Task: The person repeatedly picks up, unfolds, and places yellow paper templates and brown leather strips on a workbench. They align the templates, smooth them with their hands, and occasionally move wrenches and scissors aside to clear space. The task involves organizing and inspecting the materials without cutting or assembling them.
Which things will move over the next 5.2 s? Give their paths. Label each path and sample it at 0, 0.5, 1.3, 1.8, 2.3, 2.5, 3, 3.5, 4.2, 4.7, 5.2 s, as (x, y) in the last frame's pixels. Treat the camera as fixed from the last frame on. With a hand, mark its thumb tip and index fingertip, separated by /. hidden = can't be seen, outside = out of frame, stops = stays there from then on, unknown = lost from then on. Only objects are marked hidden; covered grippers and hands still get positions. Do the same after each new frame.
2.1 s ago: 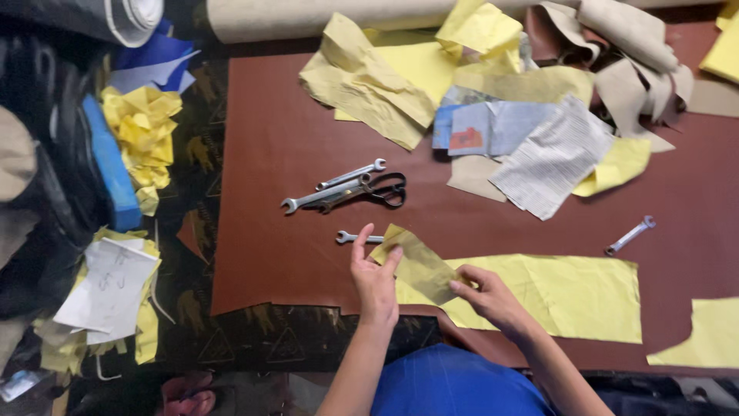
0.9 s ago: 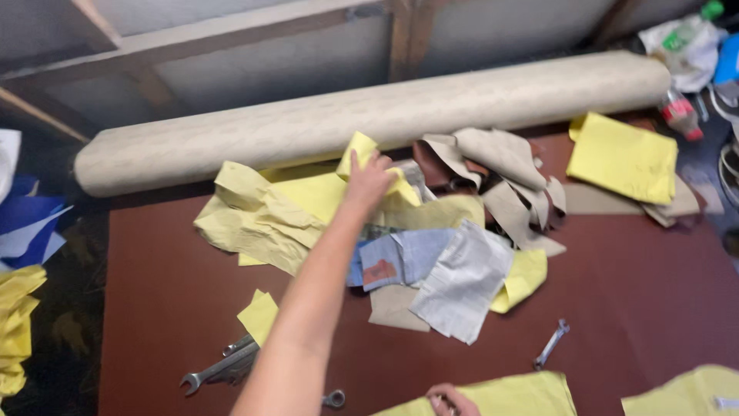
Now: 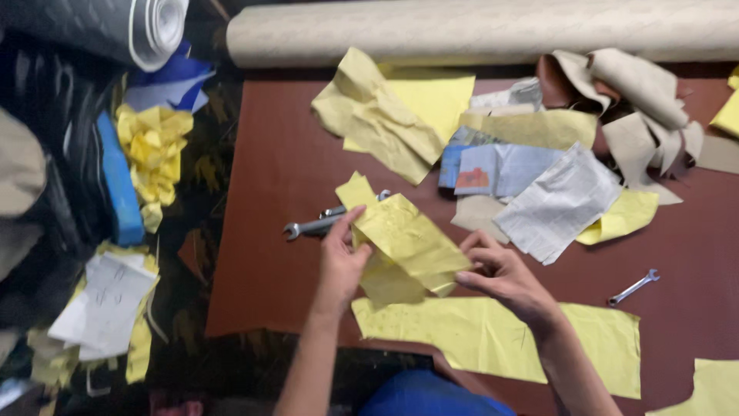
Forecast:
long narrow yellow paper template: (406, 248) (431, 301) (439, 285) (434, 294) (437, 298) (444, 290) (442, 290) (428, 287) (394, 305) (397, 317) (336, 191)
left hand: (376, 245)/(370, 203) (354, 319)/(367, 305) (301, 272)/(300, 251) (285, 269)/(297, 269) (290, 264)/(291, 258) (294, 263)/(287, 258) (291, 259)/(280, 250) (306, 262)/(299, 252) (401, 303)/(389, 271) (393, 315)/(390, 266) (314, 176)/(296, 151)
right hand: (457, 279)/(460, 274) (597, 269)/(590, 263) (634, 297)/(631, 276) (624, 296)/(619, 298) (618, 305)/(614, 302) (610, 298)/(608, 293) (608, 296)/(606, 294) (558, 287)/(557, 279) (411, 326)/(411, 302) (416, 326)/(415, 317) (454, 326)/(456, 312)

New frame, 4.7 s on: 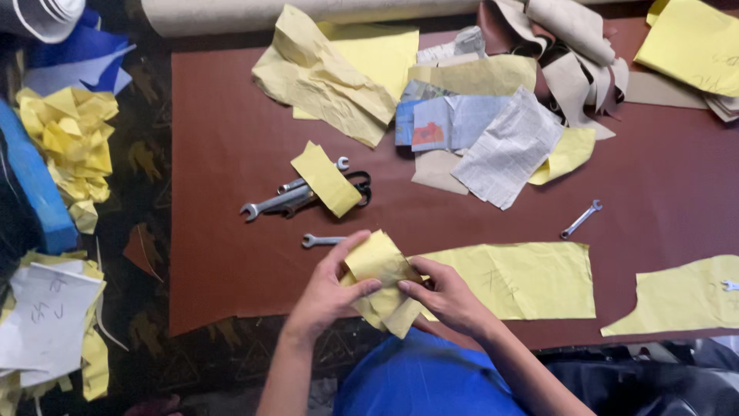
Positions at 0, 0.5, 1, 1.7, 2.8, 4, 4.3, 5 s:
long narrow yellow paper template: (382, 281) (303, 168) (279, 153) stops
wrinkled pale yellow paper template: (323, 79) (323, 79) (323, 79) (348, 77) (353, 274) (336, 299) (323, 295) (384, 282)
left hand: (378, 280)/(368, 233) (276, 155)/(252, 130) (390, 143)/(381, 121) (383, 148)/(382, 134) (319, 205)/(328, 211) (303, 257)/(290, 247) (323, 253)/(305, 210) (323, 278)/(338, 262)
right hand: (401, 289)/(399, 281) (437, 285)/(436, 271) (444, 282)/(443, 274) (449, 271)/(448, 265) (395, 230)/(392, 199) (432, 232)/(421, 226) (421, 231)/(419, 193) (507, 177)/(501, 175)

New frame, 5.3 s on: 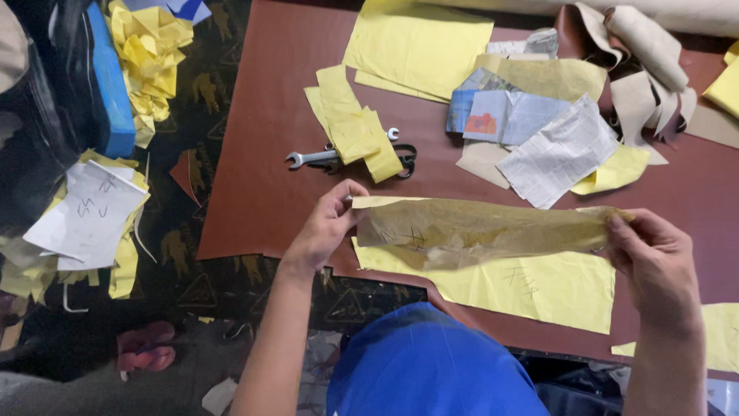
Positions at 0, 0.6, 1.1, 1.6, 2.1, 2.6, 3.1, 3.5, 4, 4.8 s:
wrinkled pale yellow paper template: (483, 229) (487, 248) (439, 242) (426, 238) (415, 248) (419, 271) (462, 236) (468, 239) (473, 249) (553, 221)
left hand: (369, 207)/(368, 204) (385, 228)/(364, 182) (379, 242)/(375, 198) (341, 223)/(342, 208) (332, 202)/(329, 207) (451, 244)/(441, 232) (436, 235)/(438, 217) (437, 236)/(431, 186) (441, 237)/(432, 184) (421, 263)/(431, 253)
right hand: (614, 219)/(606, 221) (592, 234)/(582, 237) (533, 262)/(527, 238) (523, 241)/(516, 222) (508, 265)/(507, 269) (442, 257)/(445, 243) (501, 241)/(501, 221) (517, 237)/(513, 222) (525, 232)/(526, 219) (680, 178)/(688, 167)

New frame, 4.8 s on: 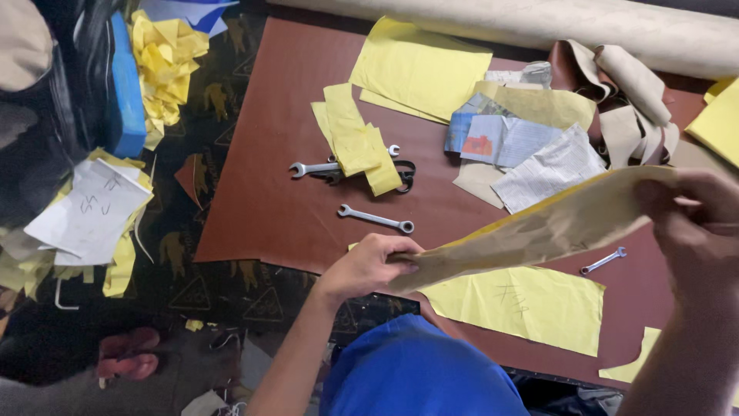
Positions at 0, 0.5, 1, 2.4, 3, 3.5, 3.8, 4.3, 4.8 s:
wrinkled pale yellow paper template: (537, 231) (514, 265) (513, 266) (505, 263) (479, 265) (468, 260) (469, 265) (474, 262) (450, 268)
left hand: (418, 269)/(427, 261) (383, 235)/(393, 232) (386, 231)/(388, 213) (377, 227)/(357, 173) (360, 223)/(343, 181) (355, 222)/(337, 182) (376, 224)/(366, 180) (461, 272)/(467, 190) (437, 250)/(439, 228)
right hand: (643, 195)/(649, 186) (635, 261)/(631, 269) (638, 273)/(632, 279) (645, 277)/(639, 285) (615, 277)/(609, 281) (592, 276)/(589, 273) (576, 271)/(579, 262) (468, 258)/(467, 250) (475, 255)/(472, 249)

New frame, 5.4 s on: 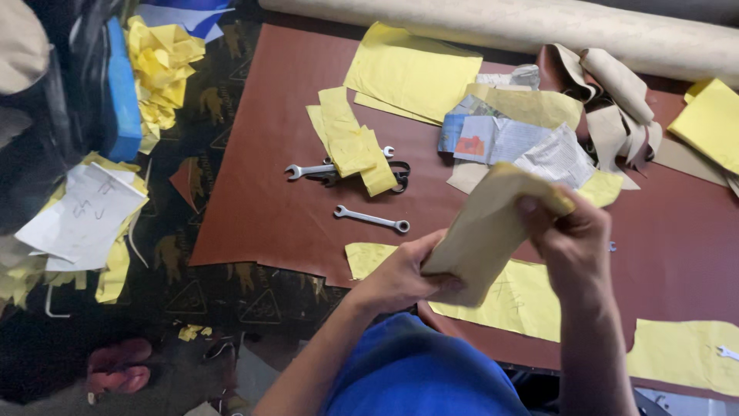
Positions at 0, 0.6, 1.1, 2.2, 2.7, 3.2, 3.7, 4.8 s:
long narrow yellow paper template: (341, 132) (341, 132) (341, 132) (341, 132) (318, 78) (310, 73) stops
wrinkled pale yellow paper template: (491, 231) (492, 215) (433, 220) (375, 162) (334, 126) (326, 117) stops
large folded yellow paper template: (412, 73) (412, 73) (412, 73) (412, 73) (412, 73) (412, 73) (412, 73) (435, 77)
left hand: (463, 287)/(474, 239) (446, 262)/(445, 207) (431, 245)/(430, 225) (377, 192)/(378, 153) (325, 149)/(332, 120) (410, 131)/(425, 108) (405, 129)/(431, 108) (415, 113)/(436, 99)
right hand: (524, 204)/(519, 197) (527, 174)/(523, 169) (443, 257)/(440, 238) (462, 256)/(460, 253) (465, 236)/(471, 225) (467, 231)/(476, 213) (465, 233)/(475, 217) (472, 232)/(482, 217)

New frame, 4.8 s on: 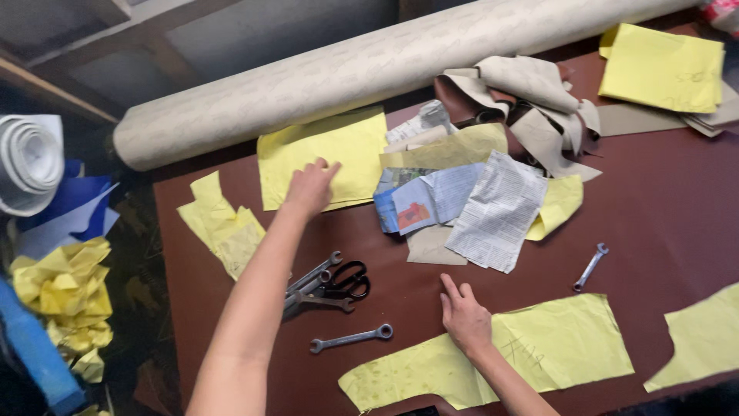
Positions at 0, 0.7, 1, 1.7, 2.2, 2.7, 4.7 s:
large folded yellow paper template: (322, 157) (287, 154) (284, 174) (284, 377) (284, 361) (288, 362) outside
left hand: (324, 192)/(338, 167) (322, 145)/(326, 119) (235, 178)/(193, 123) (259, 375)/(204, 338) (347, 388)/(301, 340) (347, 371)/(320, 332) outside
right hand: (442, 297)/(444, 275) (447, 302)/(450, 279) (434, 294)/(438, 270) (375, 327)/(355, 294) (352, 330)/(347, 331) (363, 321)/(355, 320) (542, 258)/(541, 264)

